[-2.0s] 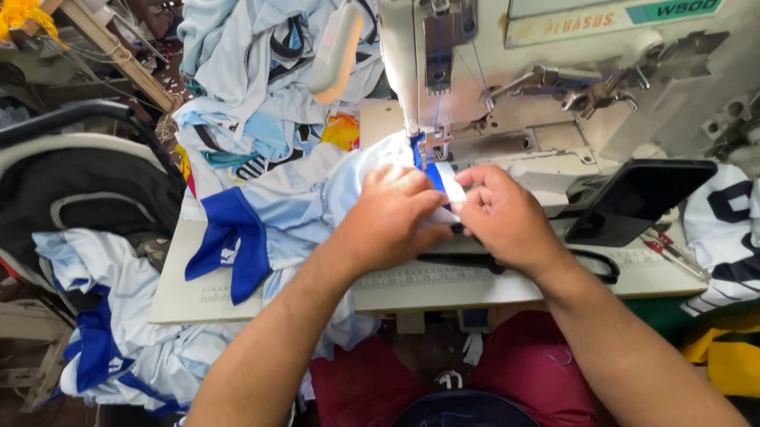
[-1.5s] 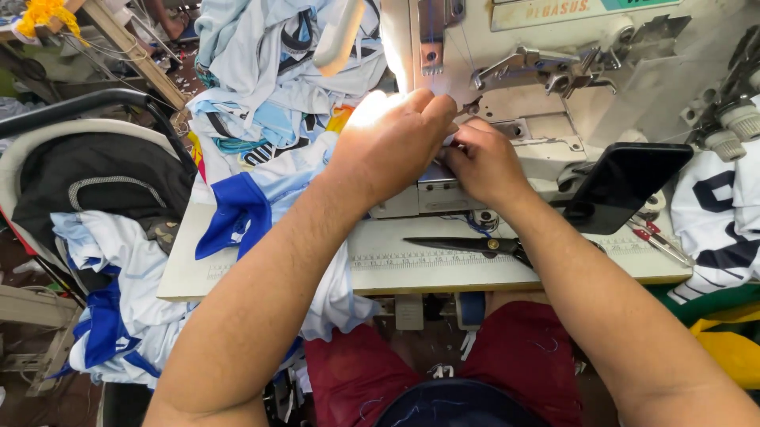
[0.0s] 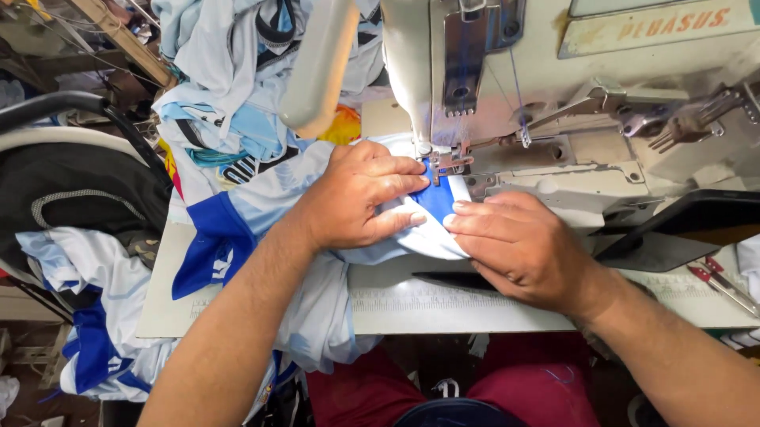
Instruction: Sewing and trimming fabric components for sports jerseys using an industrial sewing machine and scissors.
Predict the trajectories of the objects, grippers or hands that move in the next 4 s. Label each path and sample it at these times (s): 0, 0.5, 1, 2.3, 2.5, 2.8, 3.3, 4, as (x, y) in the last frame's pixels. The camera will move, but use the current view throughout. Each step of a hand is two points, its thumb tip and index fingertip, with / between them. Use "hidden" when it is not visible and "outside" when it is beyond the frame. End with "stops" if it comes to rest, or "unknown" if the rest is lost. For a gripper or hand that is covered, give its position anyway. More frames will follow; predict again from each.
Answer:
light blue and white jersey with royal blue trim: (311, 219) (298, 248) (301, 259) (292, 265) stops
left hand: (419, 219)/(423, 189) (426, 246)/(396, 226) (449, 161)/(443, 168) (449, 181)/(435, 202) (440, 173)/(431, 201) (446, 163)/(434, 189) (449, 190)/(442, 196) (448, 268)/(442, 264)
right hand: (462, 257)/(455, 252) (461, 229)/(451, 230) (451, 198)/(453, 187) (451, 196)/(449, 195) (460, 192)/(458, 195) (460, 187)/(464, 193) (458, 195)/(459, 191) (451, 234)/(447, 218)

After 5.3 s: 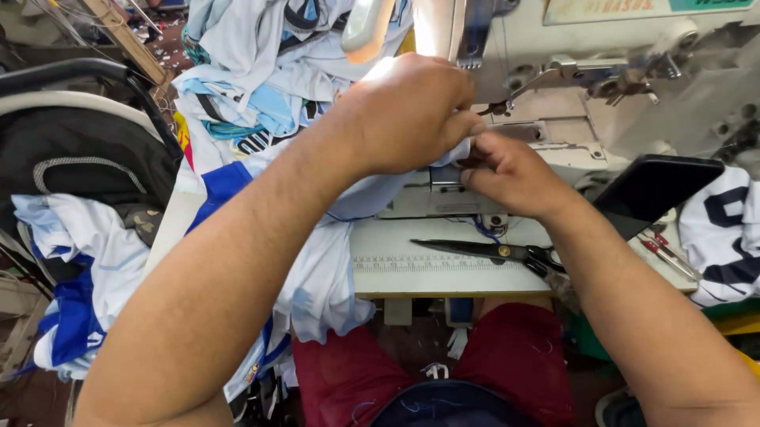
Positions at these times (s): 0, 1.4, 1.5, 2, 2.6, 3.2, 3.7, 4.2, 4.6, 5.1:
light blue and white jersey with royal blue trim: (318, 211) (319, 201) (320, 200) (320, 180) (319, 200) (318, 211) (317, 209) (317, 198) (318, 186) (312, 200)
left hand: (473, 119)/(440, 129) (451, 217)/(440, 202) (439, 209)/(434, 186) (430, 193)/(424, 175) (442, 143)/(416, 137) (454, 119)/(453, 120) (465, 133)/(457, 134) (437, 221)/(432, 196) (433, 200)/(428, 187) (441, 171)/(425, 156)
right hand: (465, 177)/(450, 162) (452, 223)/(452, 221) (452, 228)/(453, 227) (455, 219)/(449, 217) (454, 177)/(446, 174) (446, 161)/(447, 167) (440, 163)/(443, 166) (450, 233)/(447, 229) (452, 223)/(449, 219) (451, 178)/(439, 177)

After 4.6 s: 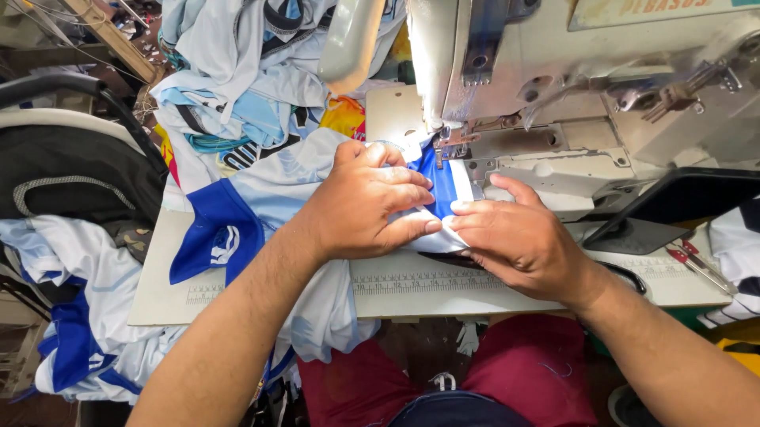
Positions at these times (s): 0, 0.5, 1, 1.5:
light blue and white jersey with royal blue trim: (306, 213) (301, 230) (306, 233) (304, 235)
left hand: (436, 225)/(430, 205) (445, 196)/(425, 177) (447, 166)/(458, 152) (467, 175)/(452, 177)
right hand: (459, 248)/(455, 244) (455, 195)/(442, 194) (450, 182)/(454, 173) (449, 178)/(458, 192)

